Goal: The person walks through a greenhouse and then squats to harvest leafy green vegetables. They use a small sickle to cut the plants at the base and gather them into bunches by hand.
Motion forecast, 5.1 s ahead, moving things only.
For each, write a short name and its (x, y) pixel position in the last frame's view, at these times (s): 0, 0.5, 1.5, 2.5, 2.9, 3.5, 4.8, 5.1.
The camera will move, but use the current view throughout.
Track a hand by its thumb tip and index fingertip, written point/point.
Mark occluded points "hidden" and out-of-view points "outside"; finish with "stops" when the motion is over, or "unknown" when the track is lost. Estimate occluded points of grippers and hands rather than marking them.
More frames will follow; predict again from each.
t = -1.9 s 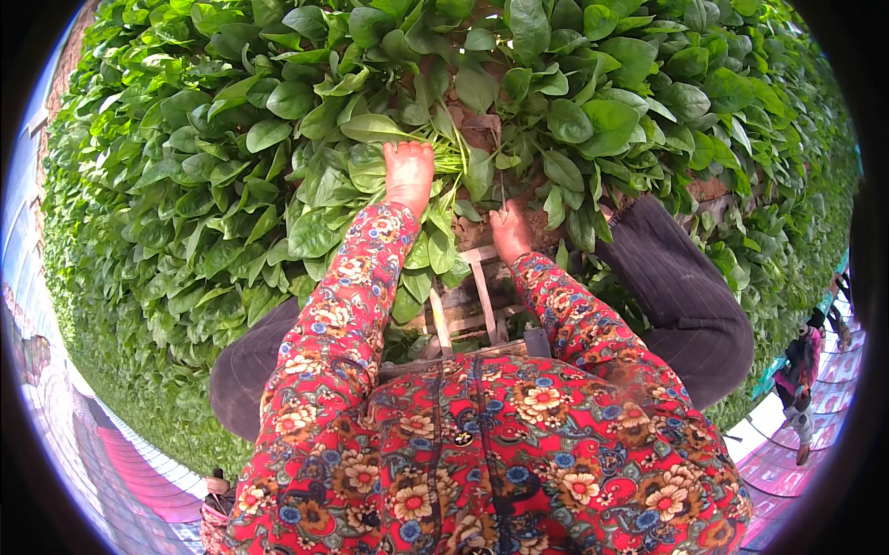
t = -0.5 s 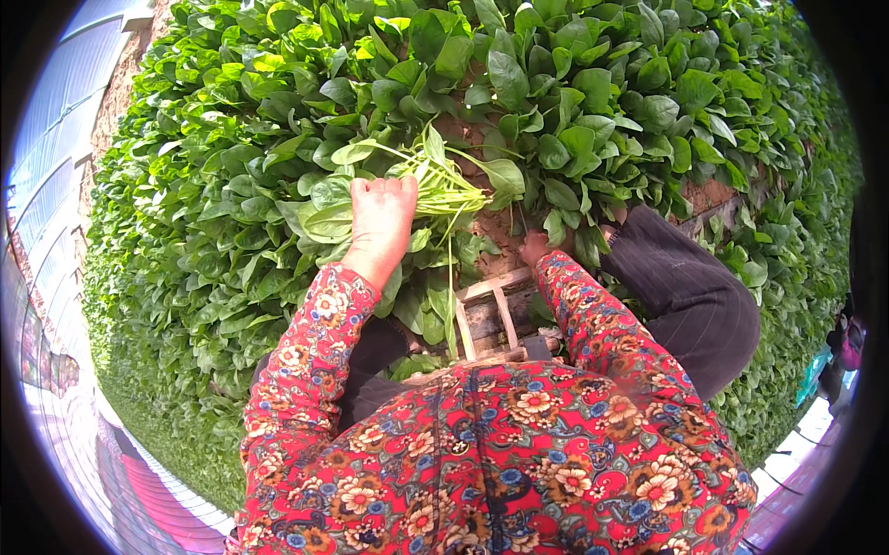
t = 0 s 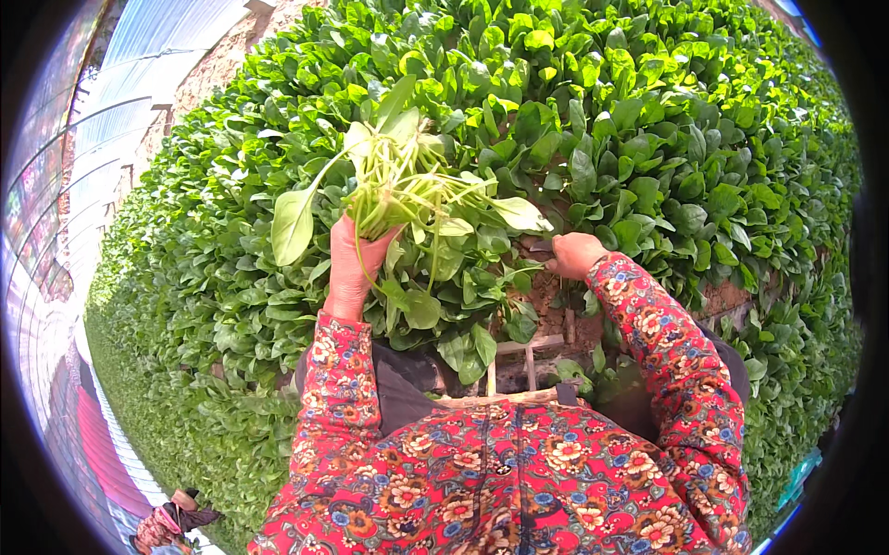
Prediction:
small sickle: (543, 248) hidden hidden (568, 313) stops
large bunch of spinach: (396, 194) (436, 227) (468, 241) (470, 239) (471, 232) (478, 232) (458, 238) (464, 240)
left hand: (402, 229)/(386, 198) (436, 241)/(425, 197) (464, 244)/(461, 209) (479, 247)/(476, 210) (474, 238)/(471, 206) (481, 251)/(478, 217) (465, 249)/(459, 213) (455, 252)/(453, 221)
right hand: (548, 269)/(563, 253) (562, 195)/(565, 160) (569, 248)/(575, 234) (522, 237)/(536, 222) (543, 261)/(557, 263) (529, 244)/(524, 229) (511, 246)/(521, 227) (533, 235)/(539, 236)

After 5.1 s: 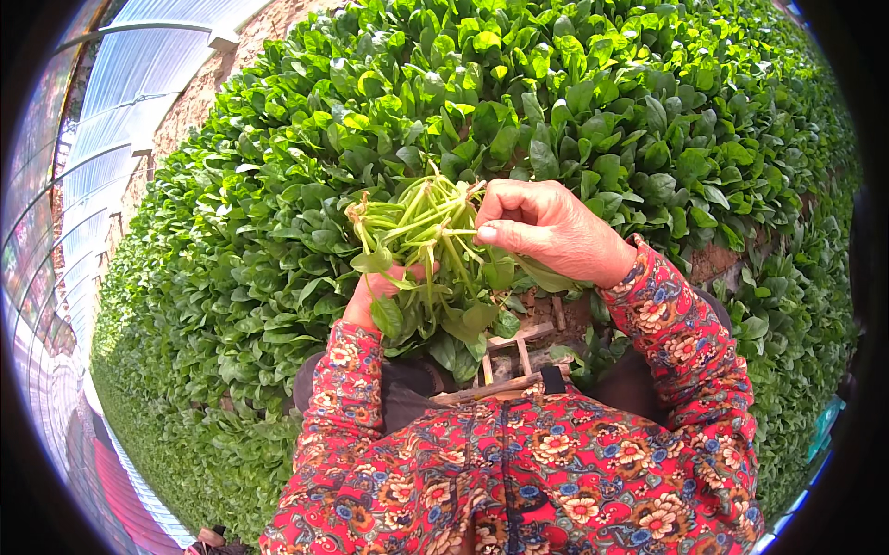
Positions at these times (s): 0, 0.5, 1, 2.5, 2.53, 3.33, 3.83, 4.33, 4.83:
large bunch of spinach: (424, 250) (430, 249) (434, 254) (442, 246) (442, 246) (465, 251) (473, 246) (469, 242) (474, 235)
left hand: (423, 263)/(419, 231) (432, 264)/(428, 229) (441, 275)/(439, 233) (443, 264)/(441, 222) (447, 266)/(442, 223) (487, 276)/(474, 225) (450, 236)/(445, 205) (437, 229)/(447, 207) (459, 236)/(468, 215)
right hand: (481, 235)/(490, 236) (483, 224)/(487, 199) (487, 214)/(497, 213) (497, 218)/(490, 197) (496, 222)/(488, 201) (456, 231)/(468, 155) (473, 196)/(498, 159) (465, 218)/(487, 163) (454, 235)/(481, 161)

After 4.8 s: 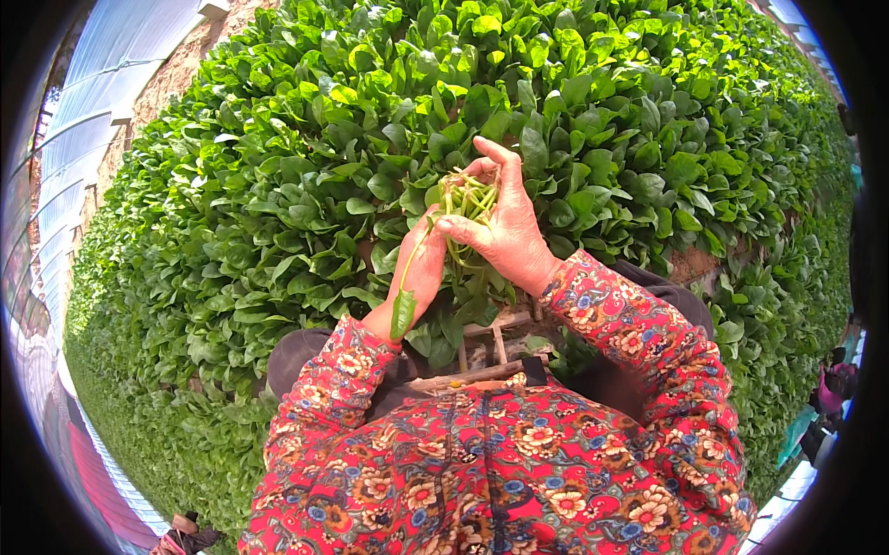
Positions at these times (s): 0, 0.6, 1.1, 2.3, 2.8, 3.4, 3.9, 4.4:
large bunch of spinach: (463, 222) (470, 211) (496, 208) (454, 217) (712, 218) (707, 303) (674, 300) (681, 298)
left hand: (447, 222)/(455, 201) (432, 218)/(441, 203) (401, 202)/(385, 125) (479, 255)/(471, 222) (481, 263)/(473, 203) (457, 278)/(456, 250) (459, 293)/(459, 271) (448, 305)/(449, 286)
right hand: (442, 220)/(476, 144) (433, 219)/(455, 137) (469, 170)/(488, 109) (432, 243)/(436, 189) (763, 189)/(764, 158) (670, 279)/(668, 271) (626, 295)/(624, 283) (627, 302)/(629, 300)

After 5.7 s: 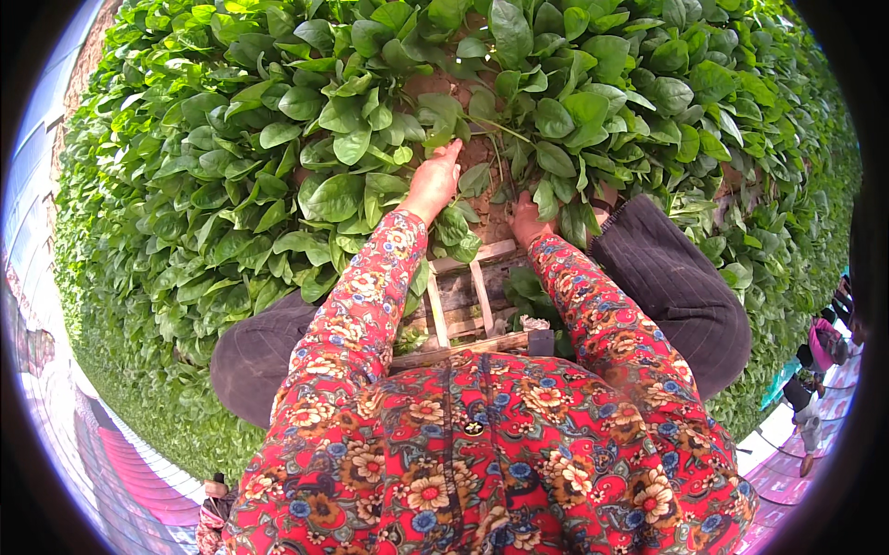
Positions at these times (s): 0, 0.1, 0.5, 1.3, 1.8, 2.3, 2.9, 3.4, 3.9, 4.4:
small sickle: (501, 173) (501, 172) (508, 171) (468, 193) (457, 194) (454, 199) (455, 208) (458, 204) (456, 206) (443, 209)
left hand: (455, 169)/(457, 145) (441, 146)/(441, 118) (466, 214)/(448, 175) (409, 198)/(412, 173) (402, 195)/(407, 175) (406, 199)/(407, 196) (407, 208)/(409, 204) (401, 210)/(402, 199) (402, 184)/(397, 184) (403, 211)/(400, 181)
right hand: (511, 216)/(519, 202) (513, 210)/(524, 193) (513, 211)/(522, 189) (495, 231)/(496, 224) (472, 238)/(476, 231) (464, 243)/(469, 233) (460, 250)/(463, 243) (466, 248)/(470, 237) (457, 252)/(464, 244) (428, 251)/(431, 247)

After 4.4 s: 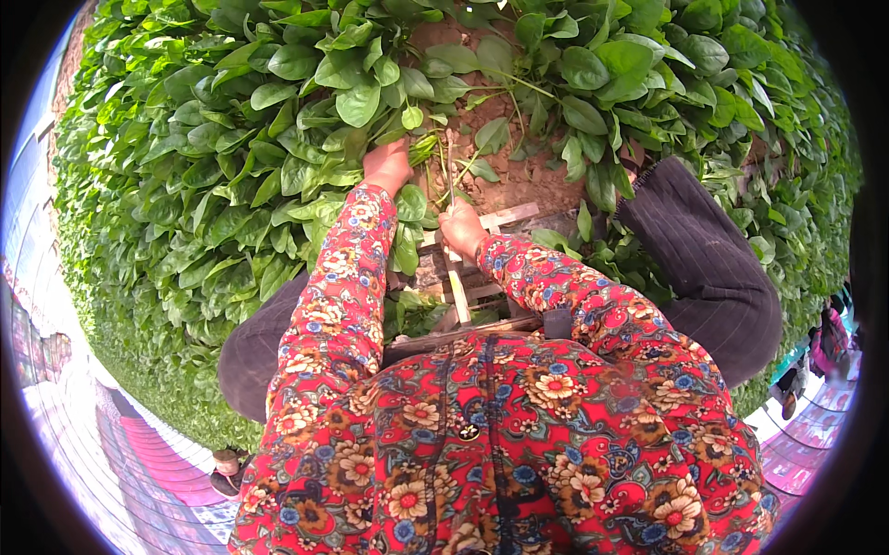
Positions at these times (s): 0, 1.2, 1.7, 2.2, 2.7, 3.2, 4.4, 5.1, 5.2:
small sickle: (450, 169) (540, 200) stops
small bunch of spinach: (386, 160) (354, 164) (332, 170) (334, 179) (352, 194) (342, 161) (448, 34) (782, 212) (755, 203)
left hand: (408, 172)/(404, 141) (368, 181)/(370, 113) (359, 184)/(357, 110) (356, 205)/(366, 126) (372, 224)/(388, 153) (369, 165)/(364, 96) (334, 111)/(355, 64) (335, 118)/(343, 100) (333, 120)/(341, 102)
right hand: (437, 213)/(439, 209) (474, 43)/(470, 32) (376, 117)/(369, 84) (417, 79)/(402, 73) (399, 72)/(393, 63) (343, 148)/(355, 21) outside (751, 153)/(762, 147) (712, 147)/(716, 138)

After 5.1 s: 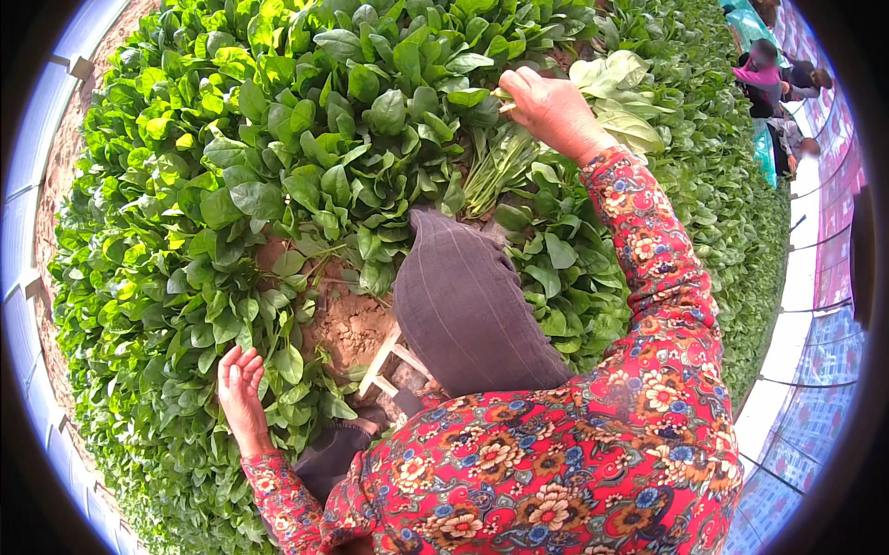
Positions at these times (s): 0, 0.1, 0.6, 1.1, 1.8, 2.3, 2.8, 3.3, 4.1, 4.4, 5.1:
small sickle: (347, 283) (347, 283) (347, 283) (347, 283) (347, 283) (375, 260) (388, 267) (381, 287) (330, 275) (325, 282) (342, 290)
small bunch of spinach: (590, 104) (581, 123) (531, 166) (529, 160) (507, 167) (474, 179) stops
left hand: (232, 365)/(236, 348) (234, 366)/(237, 349) (246, 365)/(251, 350) (272, 363)/(278, 351) (333, 313)/(326, 303) (318, 267)/(312, 261) (354, 271)/(351, 266) (338, 329)/(338, 330) (309, 321)/(285, 294) (286, 310)/(284, 299) (285, 316)/(282, 307)
right hand: (514, 104)/(511, 88) (502, 134)/(496, 123) (478, 201)/(473, 194) (488, 212)/(484, 178) (389, 305)/(392, 298) (402, 289)/(398, 281) (398, 290)/(396, 278) (410, 289)/(402, 278) (357, 311)/(360, 299) (351, 309)/(350, 298) (370, 321)/(371, 309)

